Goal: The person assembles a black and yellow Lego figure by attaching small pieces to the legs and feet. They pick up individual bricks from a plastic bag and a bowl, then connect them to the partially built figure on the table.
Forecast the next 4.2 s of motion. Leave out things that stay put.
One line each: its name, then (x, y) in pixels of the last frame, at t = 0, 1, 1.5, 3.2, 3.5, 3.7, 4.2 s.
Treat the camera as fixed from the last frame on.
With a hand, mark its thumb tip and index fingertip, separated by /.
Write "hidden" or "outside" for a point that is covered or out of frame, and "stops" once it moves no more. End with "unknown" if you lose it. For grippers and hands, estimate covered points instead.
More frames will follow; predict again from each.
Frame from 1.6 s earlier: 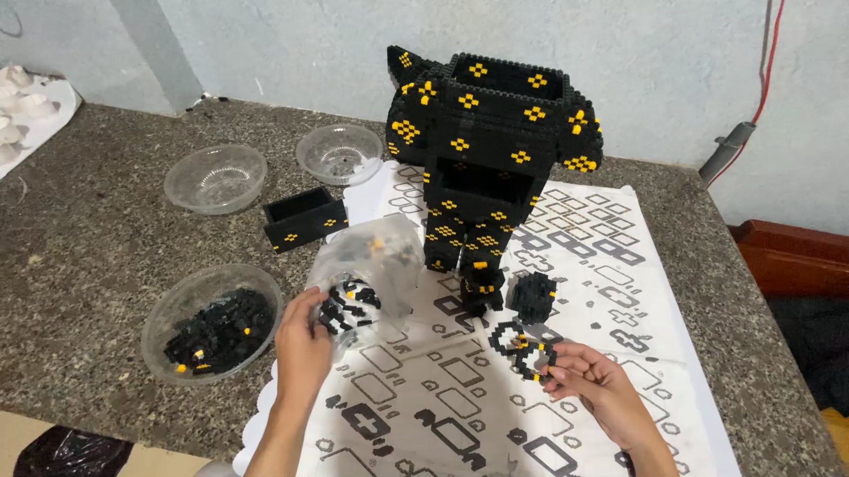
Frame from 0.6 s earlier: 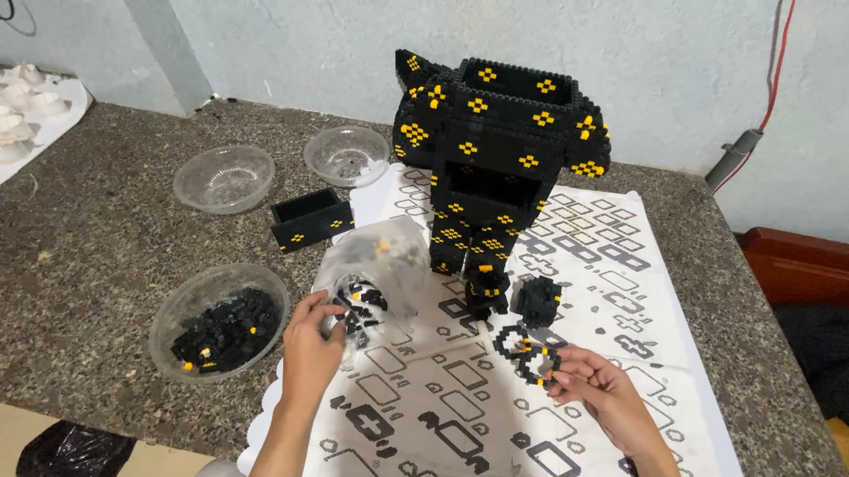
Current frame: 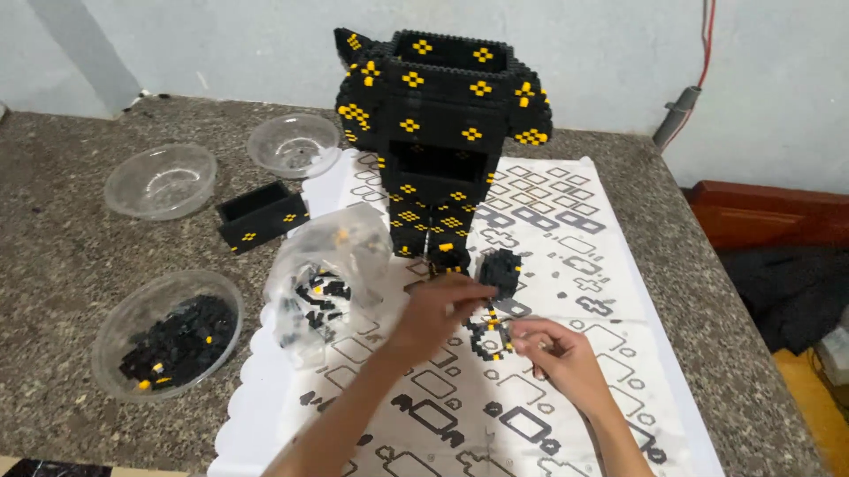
small black brick: hidden (528, 325) (544, 327) (565, 321) (556, 321) (556, 326) (542, 309)
left hand: (477, 307)/(495, 289) (498, 328)/(521, 315) (307, 292)/(305, 276) unknown
right hand: (515, 343)/(508, 329) (533, 342)/(528, 322) (548, 330)/(541, 319) (570, 329)/(567, 313) (565, 327)/(561, 310) (563, 331)/(559, 313) (549, 315)/(544, 301)

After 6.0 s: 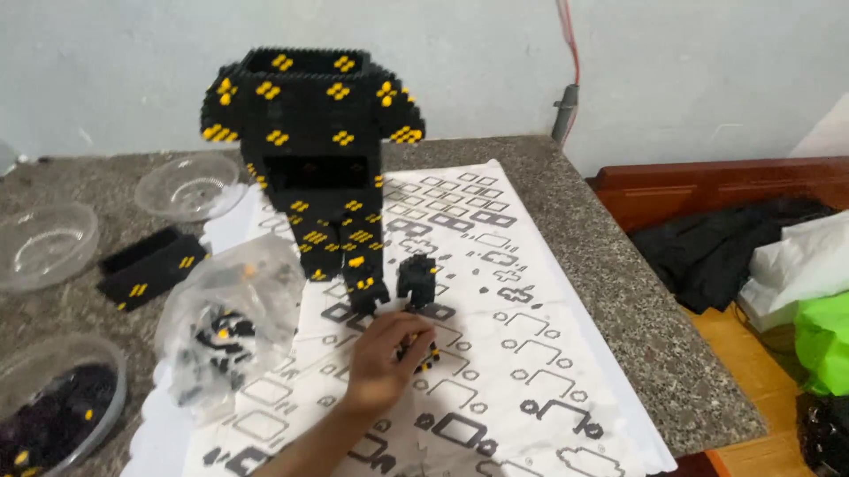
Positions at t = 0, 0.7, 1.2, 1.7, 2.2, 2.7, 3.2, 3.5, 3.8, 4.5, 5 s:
black and yellow brick ring: hidden hidden hidden hidden hidden (411, 328) (415, 323) (422, 313) (418, 315) (415, 300) (422, 306)
left hand: (430, 335)/(429, 327) (423, 329)/(425, 324) (419, 328)/(420, 325) (422, 331)/(423, 329) (407, 320)/(414, 311) (395, 317)/(404, 312) (407, 328)/(415, 315) (413, 337)/(419, 325) (416, 343)/(424, 329) (398, 326)/(399, 311) (401, 323)/(405, 309)

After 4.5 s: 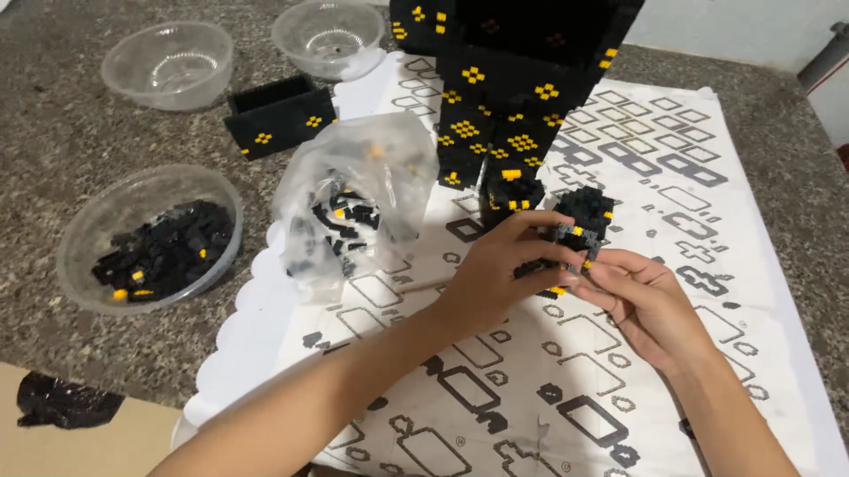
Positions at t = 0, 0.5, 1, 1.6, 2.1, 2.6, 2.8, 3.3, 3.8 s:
left hand: (570, 274)/(574, 255) (578, 272)/(592, 255) (581, 270)/(592, 253) (581, 272)/(594, 259) (579, 271)/(591, 259) (580, 270)/(591, 260) (581, 268)/(593, 258) (581, 268)/(583, 270) (579, 267)/(580, 281)

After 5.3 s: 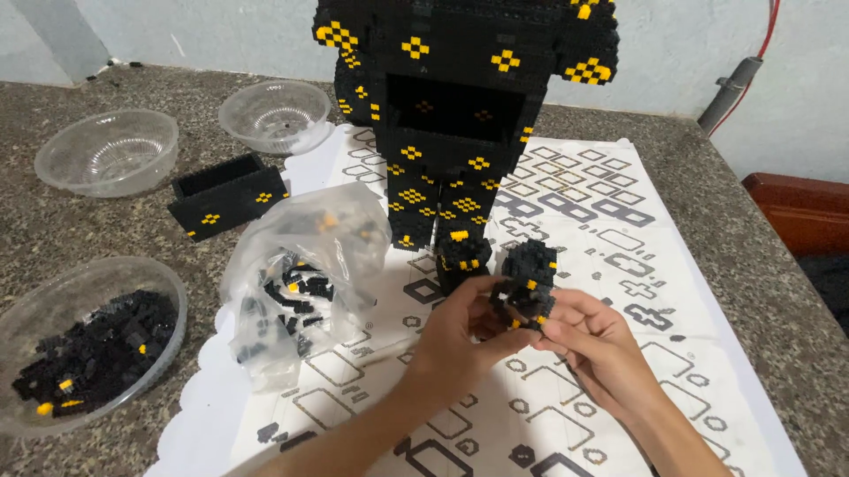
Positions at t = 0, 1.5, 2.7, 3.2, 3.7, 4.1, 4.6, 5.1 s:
black and yellow brick ring: (523, 305) (517, 338) stops
small translucent white plastic hammer: (387, 355) (550, 366) (549, 370) (542, 385) (557, 364) (562, 362) (532, 393) (494, 312)
left hand: (533, 339)/(522, 294) (526, 374)/(537, 374) (520, 377)/(532, 367) (513, 386)/(531, 376) (530, 383)/(518, 378) (536, 378)/(539, 383) (527, 388)/(538, 378) (474, 315)/(483, 302)
right hand: (546, 328)/(537, 301) (551, 399)/(531, 352) (563, 335)/(547, 323) (561, 349)/(534, 346) (559, 348)/(531, 344) (561, 346)/(531, 340) (560, 348)/(532, 344) (569, 338)/(543, 319)

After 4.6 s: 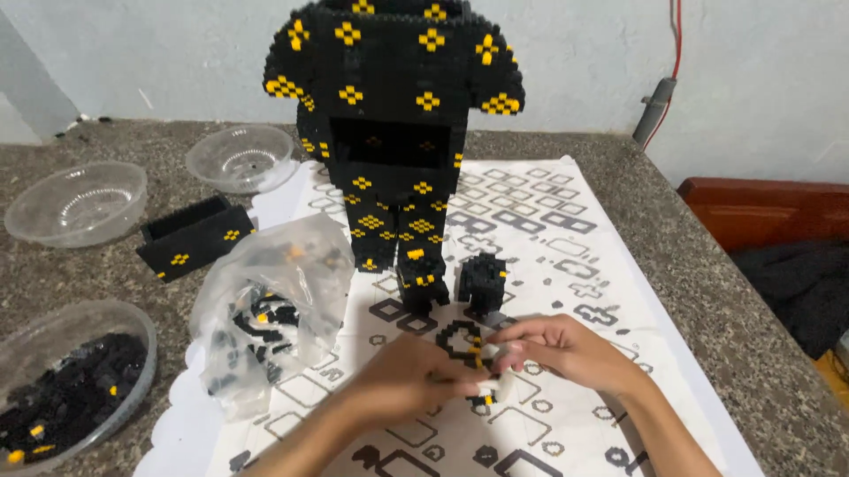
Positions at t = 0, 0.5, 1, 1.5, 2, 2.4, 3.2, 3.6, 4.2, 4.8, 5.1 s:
black and yellow brick ring: (459, 339) (459, 339) (459, 339) (465, 331) (464, 338) (467, 337) (450, 324) (449, 338) (471, 352) (462, 353) (458, 344)
black and yellow brick ring: (483, 392) (483, 392) (485, 385) (486, 380) (486, 380) (478, 386) (474, 367) (494, 365) (520, 321) (528, 324) (522, 330)
small translucent white plastic hammer: (478, 386) (437, 313) (420, 366) hidden hidden hidden hidden hidden hidden hidden hidden
left hand: (478, 384)/(491, 376) (424, 320)/(433, 309) (415, 365)/(415, 361) (456, 383)/(465, 355) (470, 406)/(489, 367) (471, 406)/(480, 370) (470, 395)/(467, 338) (454, 361)/(454, 315) (460, 374)/(484, 326) (458, 363)/(477, 328) (455, 349)/(472, 317)
right hand: (511, 347)/(487, 345) (518, 336)/(495, 322) (509, 405)/(497, 356) (513, 361)/(505, 341) (515, 337)/(494, 324) (511, 336)/(491, 331) (507, 364)/(491, 357) (512, 375)/(498, 337) (531, 332)/(516, 306) (542, 309)/(538, 287) (540, 314)/(538, 299)

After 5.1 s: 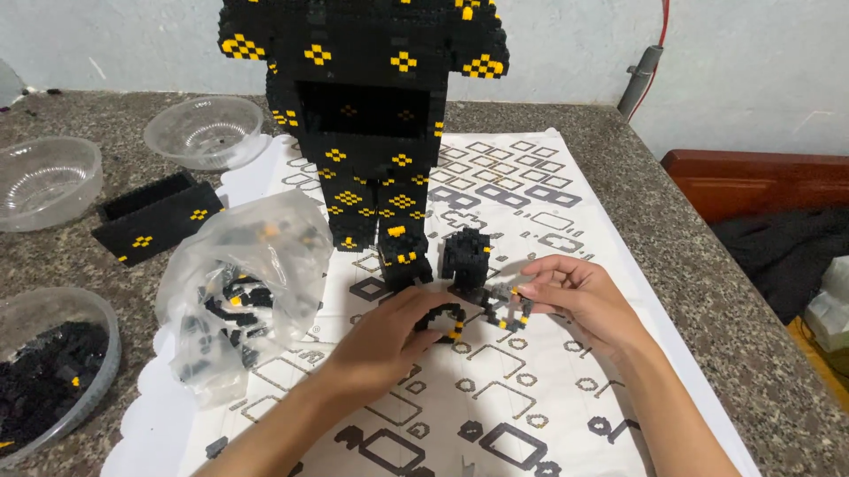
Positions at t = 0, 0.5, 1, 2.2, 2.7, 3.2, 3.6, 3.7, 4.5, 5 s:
black and yellow brick ring: (505, 307) (502, 314) (498, 316) (486, 322) stops
left hand: (438, 329)/(454, 296) (433, 339)/(452, 302) (432, 338)/(446, 321) (241, 316)/(248, 314) (263, 275)/(263, 267) (271, 266)/(287, 249) (232, 285)/(244, 288) (234, 291)/(247, 292) (223, 285)/(240, 284) (239, 289)/(252, 287)
right hand: (524, 291)/(522, 275) (516, 298)/(513, 277) (513, 299)/(508, 278) (502, 301)/(497, 282) (505, 288)/(496, 276) stops

